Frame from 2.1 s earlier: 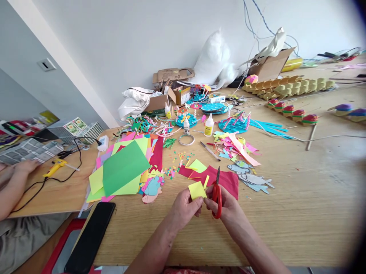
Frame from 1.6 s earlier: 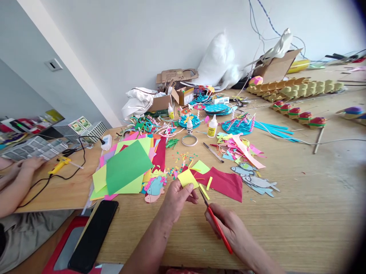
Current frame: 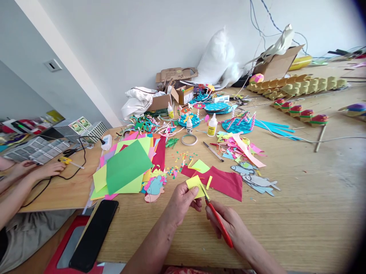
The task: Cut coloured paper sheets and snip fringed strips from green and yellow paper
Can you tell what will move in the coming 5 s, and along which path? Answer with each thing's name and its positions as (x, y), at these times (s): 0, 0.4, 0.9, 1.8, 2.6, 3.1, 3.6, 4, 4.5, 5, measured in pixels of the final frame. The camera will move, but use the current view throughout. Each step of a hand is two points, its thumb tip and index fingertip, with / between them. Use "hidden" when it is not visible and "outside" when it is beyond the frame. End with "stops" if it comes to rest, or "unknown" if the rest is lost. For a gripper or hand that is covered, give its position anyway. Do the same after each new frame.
red-handled scissors: (214, 213) (213, 214) (213, 213) (215, 214) (217, 215) (219, 210) (222, 194) (216, 216) (212, 218) (214, 218)
small yellow paper piece: (196, 186) (195, 186) (196, 189) (200, 195) (203, 196) (200, 194) (200, 189) (188, 181) (191, 182) (193, 182)
left hand: (200, 187)/(202, 191) (199, 188)/(201, 192) (197, 185)/(200, 187) (201, 191)/(205, 196) (205, 192)/(207, 199) (201, 189)/(202, 195) (205, 193)/(207, 195) (194, 187)/(194, 191) (198, 189)/(197, 194) (200, 190)/(199, 196)
right hand: (204, 206)/(209, 221) (204, 206)/(213, 222) (203, 207)/(213, 223) (205, 207)/(205, 221) (207, 205)/(203, 220) (209, 202)/(212, 216) (205, 198)/(212, 194) (206, 210)/(213, 222) (204, 212)/(213, 225) (205, 209)/(215, 226)

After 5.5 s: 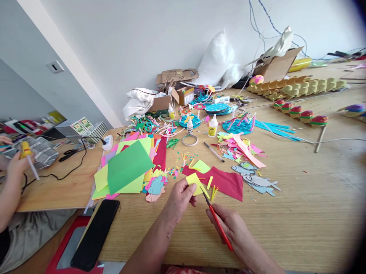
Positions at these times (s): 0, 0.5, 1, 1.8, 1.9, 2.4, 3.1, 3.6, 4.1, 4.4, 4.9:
red-handled scissors: (214, 216) (216, 216) (214, 215) (214, 215) (215, 215) (215, 213) (220, 206) (218, 198) (218, 198) (220, 193) (219, 191)
small yellow paper piece: (195, 184) (198, 189) (198, 190) (200, 193) (201, 194) (202, 194) (200, 191) (200, 194) (200, 193) (201, 187) (197, 185)
left hand: (198, 185)/(198, 190) (202, 189)/(203, 192) (198, 186)/(200, 190) (201, 189)/(203, 194) (202, 190)/(204, 196) (204, 190)/(206, 197) (201, 186)/(202, 193) (197, 182)/(199, 189) (198, 183)/(197, 192) (198, 185)/(200, 192) (202, 191)/(204, 192)
right hand: (206, 208)/(216, 226) (207, 208)/(213, 224) (205, 209)/(215, 225) (205, 209)/(210, 224) (205, 208)/(209, 223) (205, 207)/(209, 222) (209, 200)/(214, 214) (204, 201)/(211, 199) (202, 202)/(209, 198) (204, 195)/(211, 192) (201, 195)/(208, 190)

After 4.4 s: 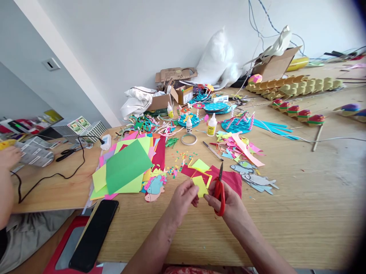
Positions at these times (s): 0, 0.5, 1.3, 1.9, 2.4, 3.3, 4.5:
red-handled scissors: (220, 192) (218, 191) (209, 211) (209, 210) (209, 210) stops
small yellow paper piece: (200, 186) (196, 185) (187, 174) (189, 175) (190, 176) (195, 183) (199, 189)
left hand: (197, 185)/(200, 192) (201, 191)/(203, 191) (194, 181)/(195, 181) (197, 183)/(199, 181) (198, 185)/(200, 182) (198, 183)/(200, 185) (197, 183)/(197, 190)
right hand: (203, 195)/(210, 192) (201, 194)/(208, 190) (201, 205)/(209, 220) (199, 203)/(204, 215) (200, 202)/(206, 216) stops

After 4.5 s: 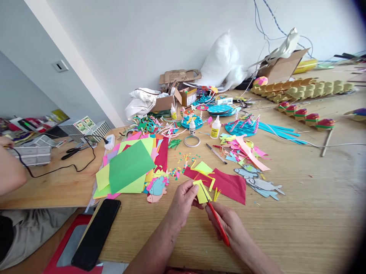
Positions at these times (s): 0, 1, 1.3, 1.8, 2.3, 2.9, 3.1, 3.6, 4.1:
red-handled scissors: (215, 215) (220, 213) (223, 200) (223, 195) (216, 214) stops
small yellow paper piece: (202, 192) (204, 195) (205, 194) (204, 189) (193, 178) (195, 179) (196, 179) (197, 181) (200, 185)
left hand: (200, 185)/(201, 193) (204, 188)/(206, 195) (205, 188)/(205, 196) (206, 190)/(206, 196) (199, 185)/(200, 186) (203, 187)/(204, 186) (204, 187)/(205, 187) (202, 185)/(203, 187) (204, 187)/(204, 192)
right hand: (204, 206)/(209, 222) (209, 203)/(213, 218) (209, 202)/(215, 201) (206, 197)/(215, 196) (206, 207)/(213, 218) (204, 207)/(206, 219) (205, 207)/(207, 219) stops

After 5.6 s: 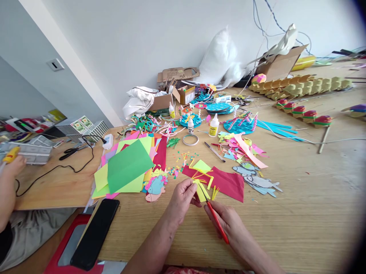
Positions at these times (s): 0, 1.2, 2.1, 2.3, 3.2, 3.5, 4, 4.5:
red-handled scissors: (213, 213) (216, 211) (219, 192) (216, 190) (210, 213) (210, 213) (211, 213) (213, 214)
small yellow paper piece: (201, 192) (205, 194) (200, 187) (198, 183) (192, 176) (193, 177) stops
right hand: (204, 206)/(207, 221) (206, 203)/(207, 217) (202, 194)/(211, 193) (199, 194)/(208, 192) (202, 206)/(206, 217) (202, 205)/(205, 217) (203, 205)/(205, 217) (204, 204)/(205, 218)

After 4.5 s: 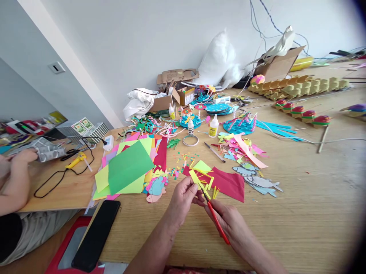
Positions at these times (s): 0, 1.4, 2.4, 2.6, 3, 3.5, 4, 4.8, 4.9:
red-handled scissors: (214, 214) (214, 212) (214, 213) (214, 213) (216, 212) (222, 206) (229, 188) (209, 176) (205, 174)
small yellow paper piece: (195, 179) (200, 187) (202, 193) (203, 193) (206, 193) (204, 187) (204, 188) (193, 192) (192, 192)
left hand: (200, 185)/(201, 188) (200, 183)/(199, 190) (201, 187)/(202, 194) (202, 187)/(202, 195) (206, 187)/(206, 195) (203, 181)/(202, 189) (201, 188)/(200, 191) (192, 191)/(194, 193) (191, 192)/(191, 196)
right hand: (205, 204)/(206, 218) (203, 205)/(205, 218) (204, 205)/(204, 217) (205, 205)/(205, 218) (207, 203)/(207, 216) (210, 197)/(213, 208) (212, 189)/(217, 188) (199, 186)/(203, 182) (197, 184)/(199, 182)

